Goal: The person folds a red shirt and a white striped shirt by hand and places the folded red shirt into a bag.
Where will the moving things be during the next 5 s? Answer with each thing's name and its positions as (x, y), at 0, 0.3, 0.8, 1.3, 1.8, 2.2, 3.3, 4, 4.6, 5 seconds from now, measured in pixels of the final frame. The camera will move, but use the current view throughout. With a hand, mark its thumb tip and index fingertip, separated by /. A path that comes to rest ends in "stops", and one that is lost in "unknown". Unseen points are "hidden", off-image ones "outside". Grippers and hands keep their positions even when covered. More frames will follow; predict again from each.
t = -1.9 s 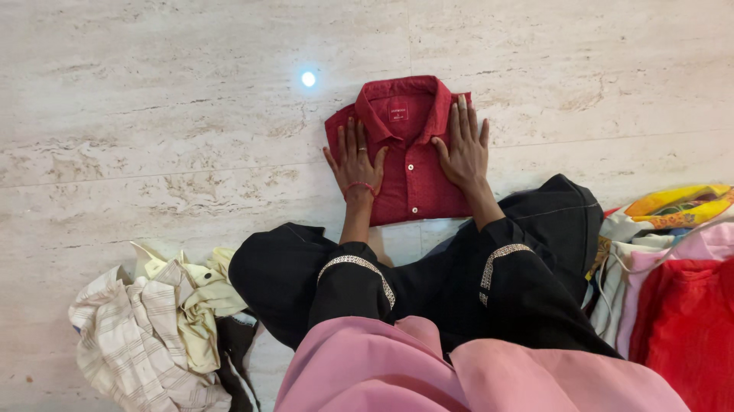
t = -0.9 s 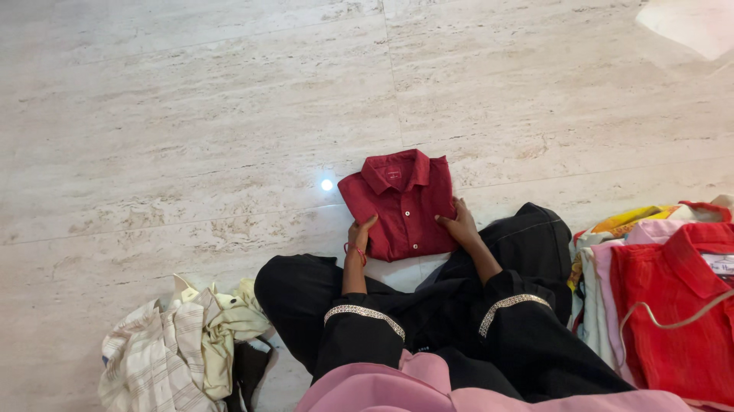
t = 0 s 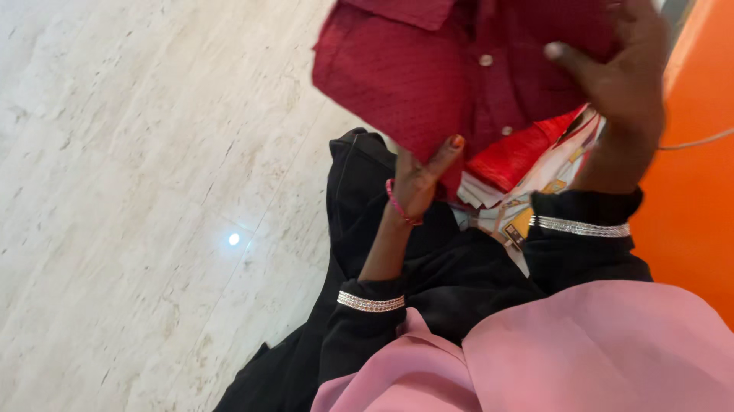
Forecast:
dark red button-up shirt: (476, 63) (606, 100) (517, 81) (509, 68) (502, 65) (502, 65) (561, 48) (556, 64) (577, 61) (577, 59)
yellow and white bag with red trim: (533, 189) (533, 189) (533, 189) (533, 189) (533, 189) (533, 189) (527, 35) (525, 46) stops
left hand: (454, 149)/(441, 122) (507, 205)/(526, 167) (492, 140)/(474, 127) (479, 131)/(427, 121) (497, 95)/(477, 62) (406, 66)/(399, 57) (454, 106)/(453, 93) (447, 106)/(447, 88) (438, 132)/(442, 117) (434, 149)/(441, 132)
right hand: (549, 60)/(593, 4) (684, 60)/outside (564, 49)/(575, 17) (467, 86)/(490, 23) (467, 85)/(469, 34) (469, 84)/(491, 17) (516, 50)/(492, 29) (459, 127)/(445, 95) (480, 113)/(472, 77) (483, 115)/(475, 77)

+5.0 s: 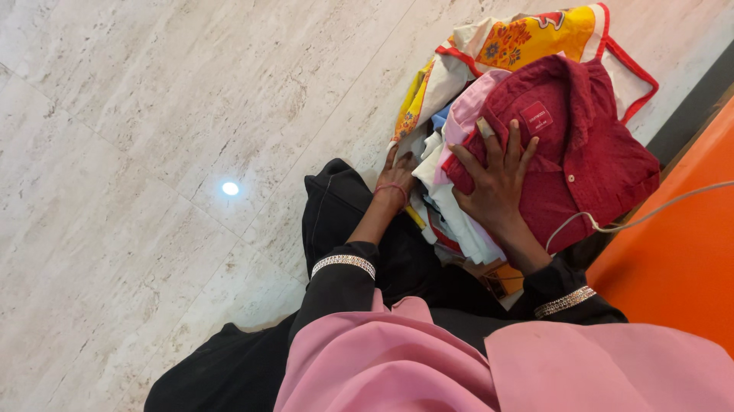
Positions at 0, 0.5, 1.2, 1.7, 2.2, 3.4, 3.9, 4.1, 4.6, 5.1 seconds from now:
dark red button-up shirt: (559, 152) (554, 153) (542, 158) (510, 158) (509, 159) (474, 164) (474, 164) (486, 156) (454, 98) (454, 132)
yellow and white bag with red trim: (516, 114) (508, 115) (504, 117) (501, 116) (484, 116) (465, 106) (462, 112) (462, 107) (458, 95) (465, 113)
left hand: (406, 186)/(416, 169) (407, 190)/(406, 176) (426, 199)/(420, 198) (385, 165)/(393, 134) (392, 150)/(401, 143) (393, 19)/(394, 39) (381, 10)/(372, 10) (481, 164)/(486, 104) (477, 166)/(506, 120) (470, 208)/(495, 174)
right hand: (455, 185)/(452, 149) (452, 187)/(449, 151) (438, 194)/(438, 162) (413, 196)/(401, 175) (414, 216)/(403, 184) (612, 178)/(650, 162) (517, 173)/(516, 167) (519, 166)/(531, 156) (559, 129)/(571, 96) (590, 158)/(598, 134)

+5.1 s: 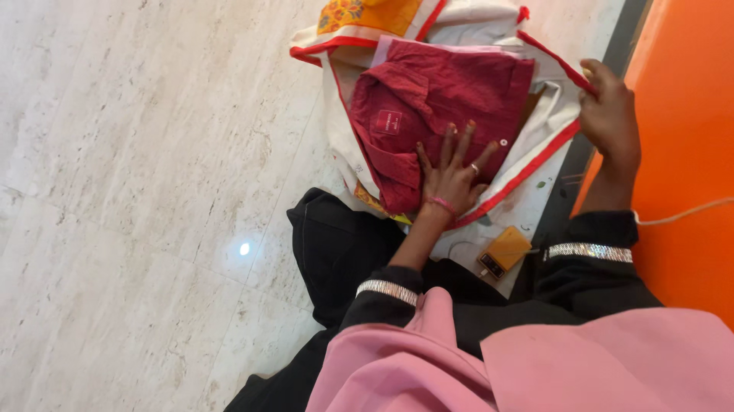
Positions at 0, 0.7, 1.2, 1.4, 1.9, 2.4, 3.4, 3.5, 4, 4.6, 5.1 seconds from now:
dark red button-up shirt: (438, 124) (458, 143) (466, 140) (469, 136) (483, 135) stops
yellow and white bag with red trim: (442, 103) (467, 117) (487, 115) (484, 112) (480, 102) (481, 104) (436, 142) stops
white striped shirt: hidden hidden hidden hidden hidden hidden outside outside outside outside (193, 236)
left hand: (484, 188)/(494, 146) (459, 244)/(442, 229) (473, 240)/(490, 166) (474, 243)/(492, 170) (512, 232)/(516, 213) (508, 250)/(537, 226) outside outside outside outside (211, 408)/(186, 402)
right hand: (585, 91)/(583, 65) (573, 128)/(598, 76) (653, 110)/(642, 79) (607, 90)/(618, 44) (501, 183)/(463, 109) (504, 174)/(469, 94) outside outside outside outside (285, 288)/(262, 281)

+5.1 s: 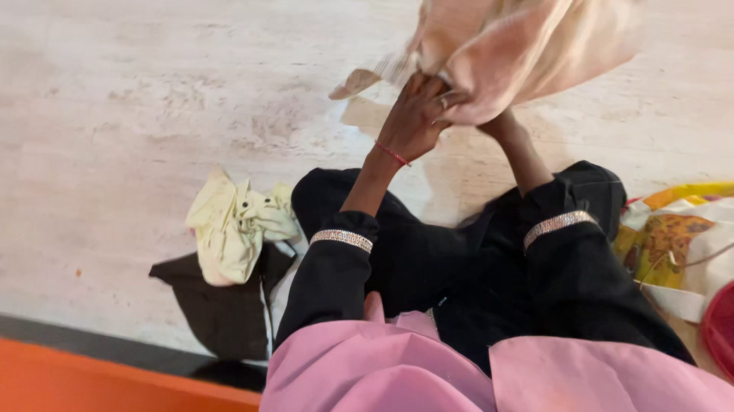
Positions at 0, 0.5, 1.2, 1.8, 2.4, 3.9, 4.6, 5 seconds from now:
white striped shirt: (516, 48) (494, 116) (426, 86) (424, 77) (454, 85) (488, 105) (517, 79) (475, 54)
left hand: (446, 119)/(466, 96) (439, 172)/(450, 144) (407, 114)/(378, 95) (453, 170)/(455, 135) (444, 155)/(446, 132) (484, 173)/(458, 175) (529, 161)/(505, 161) (471, 116)/(465, 114)
right hand: (467, 150)/(470, 125) (526, 156)/(546, 150) (488, 156)/(486, 136) (464, 174)/(469, 161) (482, 121)/(489, 93) (469, 204)/(461, 185) (564, 53)/(537, 57) (539, 96)/(508, 108)

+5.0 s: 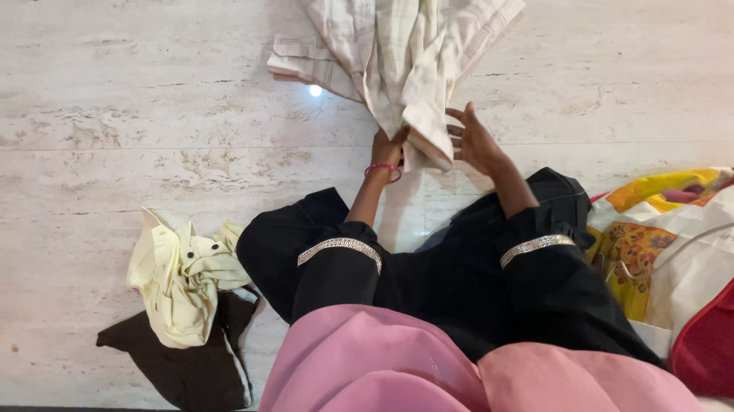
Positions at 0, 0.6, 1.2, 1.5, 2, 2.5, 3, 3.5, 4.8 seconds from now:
white striped shirt: (404, 51) (416, 71) (404, 73) (414, 60) stops
left hand: (408, 126)/(403, 121) (352, 143)/(348, 131) (396, 165)/(376, 136) (400, 147)/(370, 119) (394, 138)/(366, 108) (420, 179)/(399, 148) (355, 157)/(325, 142) (403, 159)/(378, 131) (369, 148)/(342, 130)
right hand: (472, 102)/(445, 111) (492, 135)/(489, 123) (424, 152)/(431, 122) (433, 129)/(447, 100) (441, 121)/(450, 96) (405, 184)/(401, 156) (465, 148)/(488, 130) (431, 150)/(446, 124) (461, 139)/(482, 119)

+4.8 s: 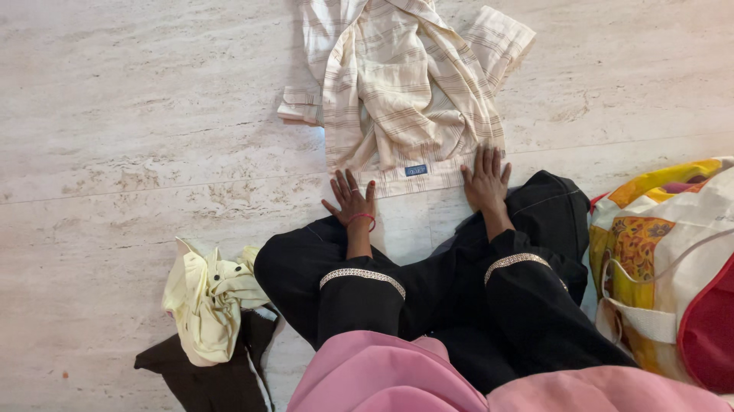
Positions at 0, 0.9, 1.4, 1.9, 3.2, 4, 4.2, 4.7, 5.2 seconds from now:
left hand: (373, 184)/(347, 170) (382, 181)/(347, 170) (380, 179)/(347, 168) (406, 185)/(375, 164) (412, 178)/(398, 154) (410, 186)/(397, 162) (376, 180)/(355, 164) (416, 191)/(393, 168) (425, 199)/(403, 173)
right hand: (462, 168)/(481, 147) (459, 166)/(483, 145) (466, 161)/(492, 144) (443, 172)/(462, 147) (427, 172)/(444, 145) (417, 189)/(428, 161) (451, 170)/(475, 152) (432, 187)/(442, 161) (419, 206)/(425, 174)

